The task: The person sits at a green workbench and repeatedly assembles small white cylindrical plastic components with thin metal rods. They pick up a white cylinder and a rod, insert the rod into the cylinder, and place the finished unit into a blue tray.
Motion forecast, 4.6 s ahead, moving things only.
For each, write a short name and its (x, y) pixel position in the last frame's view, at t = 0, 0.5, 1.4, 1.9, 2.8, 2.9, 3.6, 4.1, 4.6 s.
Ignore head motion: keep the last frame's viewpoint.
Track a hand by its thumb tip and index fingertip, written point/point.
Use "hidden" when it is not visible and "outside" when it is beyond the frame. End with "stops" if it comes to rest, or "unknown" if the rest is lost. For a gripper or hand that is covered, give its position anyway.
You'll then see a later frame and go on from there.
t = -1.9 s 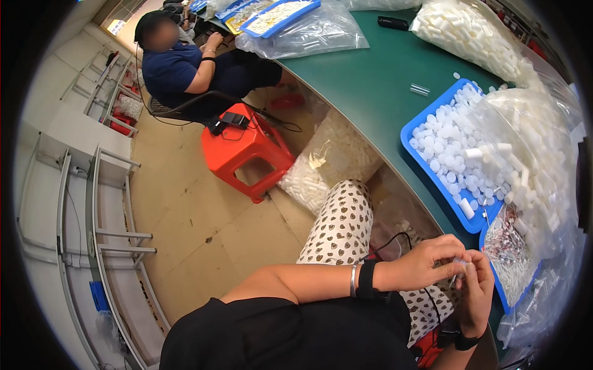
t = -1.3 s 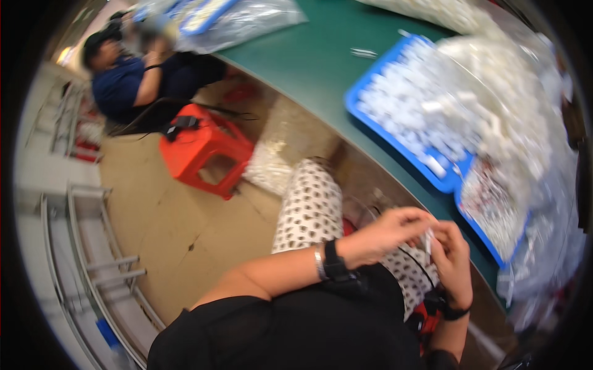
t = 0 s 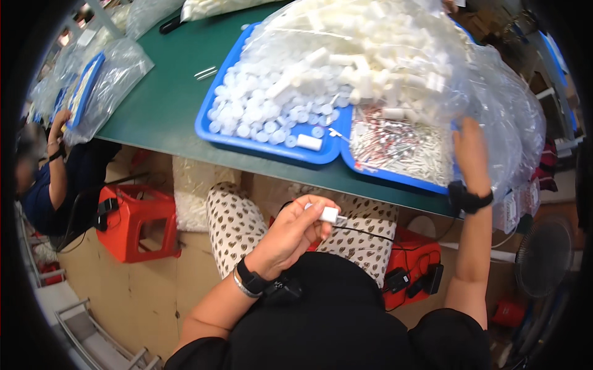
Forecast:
white plastic cylinder: (325, 214) (315, 206) (322, 210) (312, 213) (316, 220) (312, 217) (315, 208) hidden hidden
left hand: (319, 202)/(334, 210) (313, 197)/(319, 200) (307, 198)/(329, 186) (294, 196)/(318, 188) (298, 207)/(322, 203) (296, 207)/(320, 204) (301, 210)/(317, 217) (292, 147)/(290, 132) (278, 132)/(284, 124)
right hand: (456, 131)/(460, 121) (342, 221)/(344, 206) (321, 217)/(322, 201) (309, 217)/(312, 205) (311, 222)/(308, 217) (317, 214)/(308, 224) (315, 215)/(320, 204) (346, 151)/(349, 143) (350, 135)/(352, 134)

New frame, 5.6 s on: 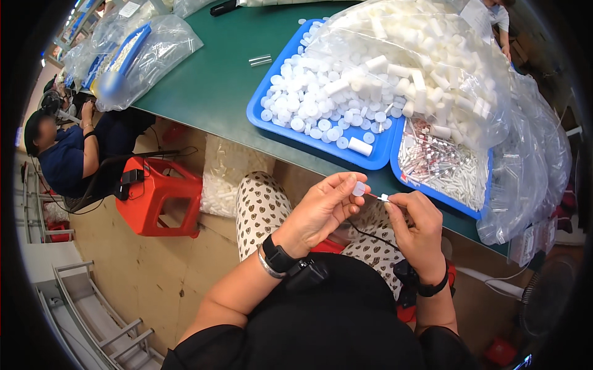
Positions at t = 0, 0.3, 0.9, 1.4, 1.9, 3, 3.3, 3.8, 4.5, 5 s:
white plastic cylinder: (360, 146) (360, 146) (360, 146) (360, 146) (360, 146) (360, 146) (360, 146) (360, 146) (356, 144) (366, 186)
translucent round cap: (359, 189) (357, 190) (368, 198) (357, 195) (363, 195) (355, 187) (353, 186) (359, 193) (344, 190) (338, 181)
thin metal rod with white collar: (383, 198) (379, 200) (374, 200) (365, 213) (374, 211) (375, 199) (374, 198) (372, 202) (358, 202) (354, 193)
left hand: (349, 176)/(362, 179) (350, 181)/(361, 178) (362, 195)/(376, 195) (351, 188)/(365, 192) (354, 188)/(369, 188) (345, 183)/(359, 179) (342, 182)/(356, 178) (348, 189)/(362, 181) (333, 186)/(349, 182) (325, 178)/(344, 170)
right hand: (391, 206)/(395, 204) (389, 208)/(393, 205) (380, 206)/(382, 205) (415, 202)/(417, 196) (454, 184)/(452, 178) (396, 209)/(397, 206) (395, 208)/(397, 205) (382, 211)/(385, 207) (364, 151)/(367, 146) (371, 200)/(376, 189)

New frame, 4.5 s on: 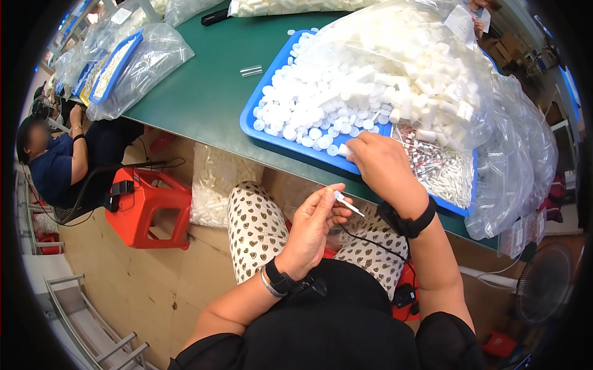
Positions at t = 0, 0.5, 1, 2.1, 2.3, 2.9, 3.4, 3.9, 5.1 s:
white plastic cylinder: (347, 151) (359, 189) (368, 214) (362, 213) (359, 211) (362, 226) (357, 217) (350, 216) (341, 228)
translucent round cap: (336, 195) (332, 185) (359, 205) hidden hidden hidden hidden hidden hidden
clear plastic tube: hidden hidden hidden (400, 218) (382, 219) hidden hidden hidden hidden
left hand: (326, 191)/(341, 187) (319, 183)/(336, 175) (355, 201)/(364, 194) (360, 205)/(371, 204) (358, 206)/(366, 203) (366, 235)/(382, 208) (347, 204)/(366, 196) (334, 197)/(359, 193) (335, 213)/(351, 213)
right hand: (355, 157)/(357, 152) (363, 203)/(368, 193) (376, 213)/(377, 210) (401, 229)/(406, 210) (377, 227)/(383, 212) (362, 230)/(361, 218) (357, 222)/(358, 209) (346, 221)/(350, 209) (344, 225)/(332, 224)

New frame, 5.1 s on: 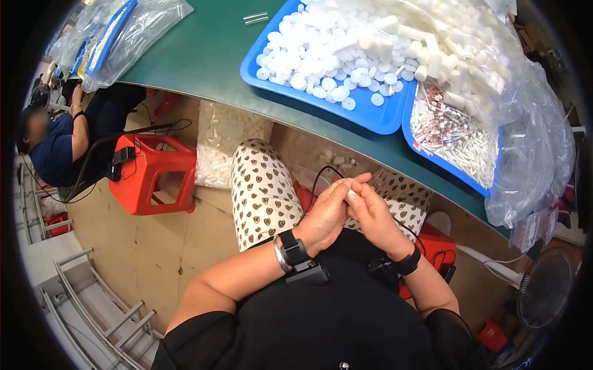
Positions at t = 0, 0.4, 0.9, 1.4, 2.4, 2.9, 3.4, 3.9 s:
translucent round cap: hidden hidden hidden hidden (389, 143) (366, 165) stops
thin metal rod with white collar: hidden hidden hidden hidden (411, 165) (388, 182) (388, 178) (385, 184)
left hand: (348, 177)/(365, 178) (342, 175)/(365, 178) (341, 179)/(362, 181) (341, 161)/(347, 155) (385, 136)/(391, 131) (355, 154)/(373, 158) (357, 161)/(370, 161) (358, 158)/(370, 162)
right hand: (357, 191)/(344, 189) (347, 200)/(349, 191) (357, 185)/(347, 197) (373, 187)/(376, 178) (418, 178)/(420, 172) (398, 189)/(399, 191) (395, 186)/(399, 189) (391, 190)/(394, 191)

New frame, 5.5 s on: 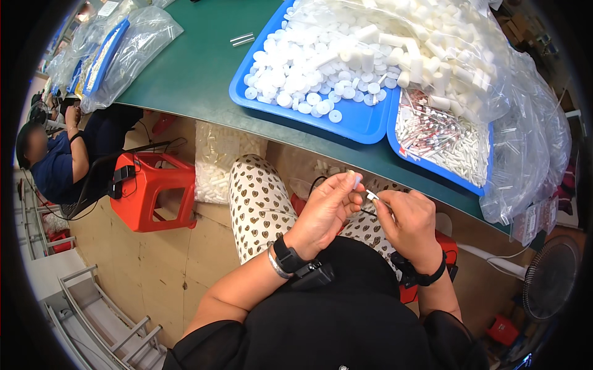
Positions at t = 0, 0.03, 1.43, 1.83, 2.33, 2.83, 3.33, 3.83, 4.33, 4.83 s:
white plastic cylinder: (439, 103) (439, 103) (439, 103) (439, 103) (439, 103) (439, 103) (434, 101) (441, 157) (396, 191) (399, 203)
translucent round cap: (358, 179) (359, 182) (357, 180) (361, 170) (355, 167) (367, 179) (355, 178) (355, 171) (379, 184) (389, 194)
thin metal rod with white collar: (372, 195) (371, 195) (373, 196) (381, 183) (377, 179) (374, 183) (369, 194) (370, 187) (396, 194) (388, 197)
left hand: (348, 174)/(359, 178) (350, 175)/(361, 178) (348, 174)/(363, 174) (350, 165)/(365, 164) (346, 165)/(358, 161) (361, 180)/(370, 165) (347, 171)/(363, 170) (346, 164)/(361, 160) (376, 183)/(385, 176) (392, 207)/(399, 182)
right hand: (380, 201)/(384, 200) (379, 201)/(383, 200) (455, 164)/(456, 161) (406, 195)/(407, 188) (399, 192)/(402, 184) (380, 186)/(372, 197) (443, 114)/(443, 104) (439, 164)/(449, 160) (396, 202)/(404, 195) (406, 203)/(407, 195)

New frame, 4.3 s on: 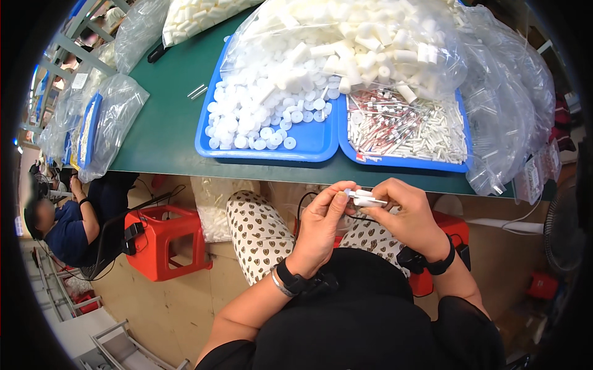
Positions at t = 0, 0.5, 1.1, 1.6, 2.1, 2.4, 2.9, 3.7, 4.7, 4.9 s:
white plastic cylinder: (364, 196) (369, 207) (340, 200) (339, 200) (337, 198) (337, 197) (334, 199) (338, 199) (335, 213) (341, 214)
thin metal rod with white collar: (368, 199) (362, 203) (355, 208) (355, 209) (353, 206) (352, 206) (350, 206) (352, 206) (348, 218) (354, 219)
black device with cable: hidden hidden hidden hidden (415, 262) (433, 266) (436, 269) (441, 255) (447, 252) (447, 252)
left hand: (344, 194)/(354, 184) (364, 213)/(366, 186) (336, 202)/(335, 185) (336, 200)/(335, 184) (333, 199)/(333, 183) (332, 197)/(333, 181) (330, 198)/(330, 184) (333, 198)/(334, 184) (326, 204)/(336, 201) (328, 203)/(340, 205)
right hand: (368, 206)/(374, 198) (376, 206)/(377, 197) (402, 291)/(403, 291) (390, 291)/(387, 294) (415, 290)/(408, 293) (445, 291)/(440, 293) (437, 291)/(441, 291) (429, 264)/(449, 256) (355, 241)/(359, 234) (352, 227)/(359, 209)

